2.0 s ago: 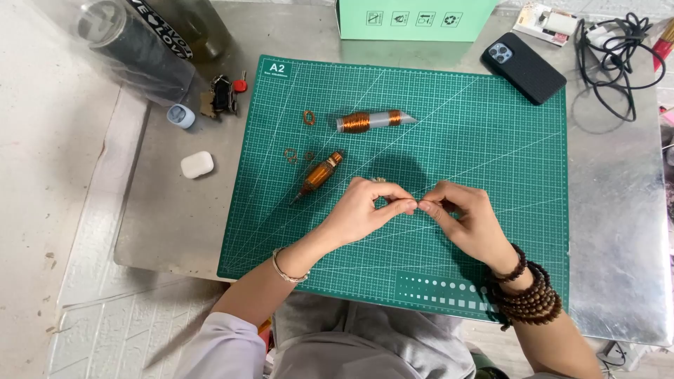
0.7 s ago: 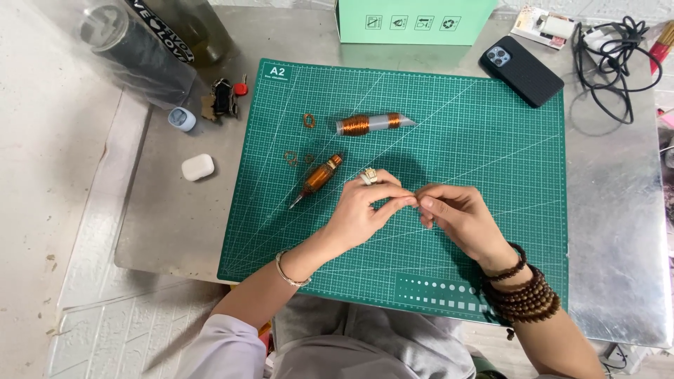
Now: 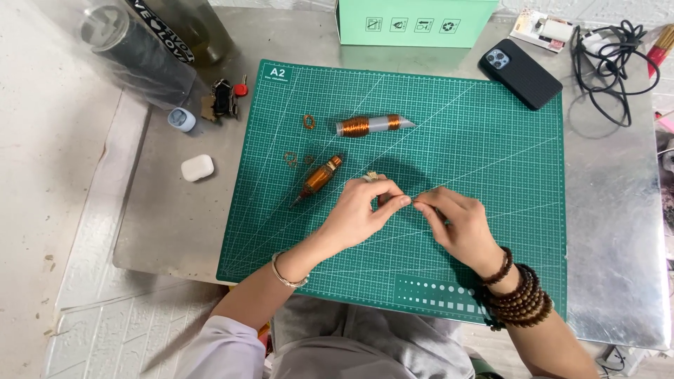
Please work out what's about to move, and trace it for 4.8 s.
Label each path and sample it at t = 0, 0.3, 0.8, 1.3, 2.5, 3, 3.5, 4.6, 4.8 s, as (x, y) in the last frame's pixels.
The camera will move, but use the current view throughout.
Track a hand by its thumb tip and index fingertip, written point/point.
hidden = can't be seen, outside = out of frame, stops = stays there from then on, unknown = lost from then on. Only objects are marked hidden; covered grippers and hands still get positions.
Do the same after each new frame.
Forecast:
left hand: (406, 202)/(406, 210) (408, 199)/(407, 205) (409, 197)/(416, 203) (405, 200)/(414, 207) (407, 198)/(412, 196) (410, 200)/(416, 201) (409, 205)/(416, 199) (404, 200)/(407, 199) (404, 200)/(407, 202)

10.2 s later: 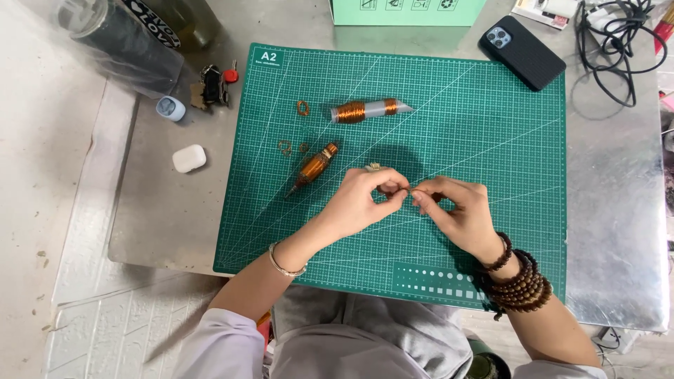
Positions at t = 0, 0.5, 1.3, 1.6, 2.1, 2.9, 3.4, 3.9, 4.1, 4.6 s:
left hand: (405, 194)/(410, 191) (401, 195)/(411, 194) (406, 202)/(405, 206) (403, 192)/(410, 189) (404, 190)/(413, 186) (404, 184)/(413, 179) (404, 188)/(416, 184) (411, 202)/(417, 202) (411, 206)/(416, 205) (401, 196)/(401, 198)

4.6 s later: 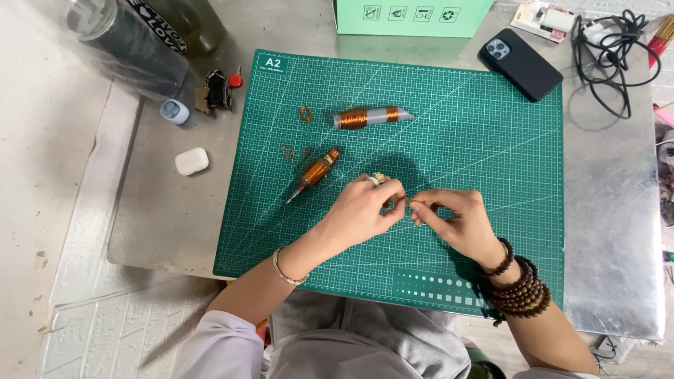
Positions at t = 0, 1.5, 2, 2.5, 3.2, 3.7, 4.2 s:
thin copper wire: (409, 200) (411, 214) (415, 199) stops
left hand: (402, 201)/(402, 203) (402, 219)/(406, 225) (405, 201)/(403, 199) (405, 190)/(398, 198) (404, 191)/(402, 197) (405, 193)/(407, 195) (411, 202)/(411, 209)
right hand: (413, 207)/(408, 204) (419, 218)/(409, 218) (419, 204)/(413, 204) (419, 198)/(414, 201) (417, 198)/(412, 198) (418, 198)/(414, 198) (422, 196)/(417, 200)

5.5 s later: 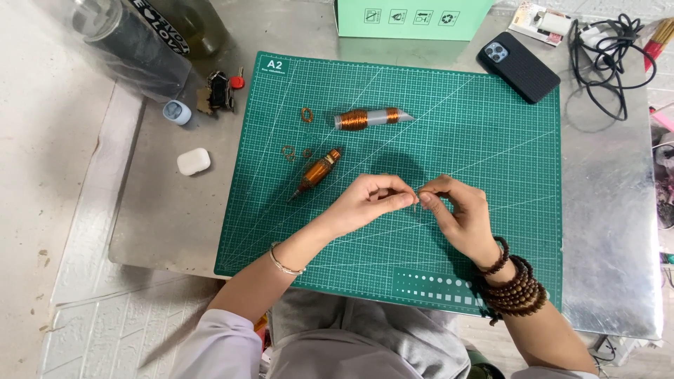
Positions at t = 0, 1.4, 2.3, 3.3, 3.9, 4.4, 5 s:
thin copper wire: (417, 199) (415, 193) (416, 190) (410, 184) (433, 180) (432, 183) (413, 199)
left hand: (413, 198)/(419, 205) (406, 192)/(416, 198) (408, 192)/(415, 187) (391, 181)/(404, 189) (399, 191)/(403, 206) (394, 182)/(406, 194) (380, 161)/(395, 166)
right hand: (423, 193)/(419, 196) (417, 193)/(413, 193) (415, 195)/(413, 196) (431, 188)/(428, 183) (471, 166)/(463, 171) (458, 174)/(452, 176) (434, 214)/(431, 219)

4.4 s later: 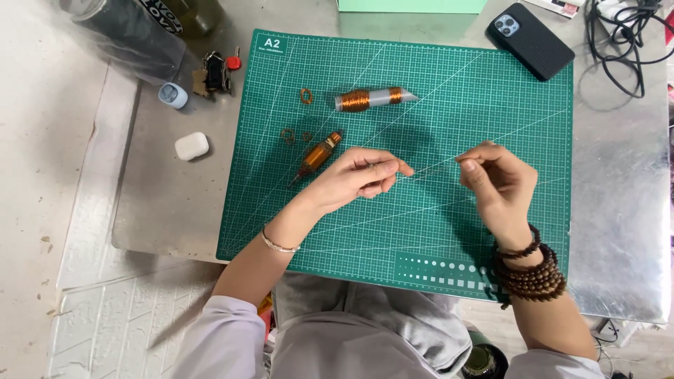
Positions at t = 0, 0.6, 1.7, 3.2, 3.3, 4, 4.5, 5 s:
thin copper wire: (435, 166) (415, 183) (415, 184) (432, 162) (430, 162) (427, 176) stops
left hand: (396, 166)/(408, 179) (381, 144)/(397, 149) (406, 182)/(411, 196) (437, 236)/(448, 231) (437, 235)/(452, 231) (421, 188)/(427, 184) (414, 176)/(424, 171) (414, 178)/(420, 172)
right hand: (462, 157)/(456, 159) (437, 199)/(434, 204) (421, 192)/(413, 197) (443, 157)/(440, 158) (442, 158)/(438, 158) (428, 178)/(421, 181) (432, 184)/(424, 185) (434, 187)/(426, 187)

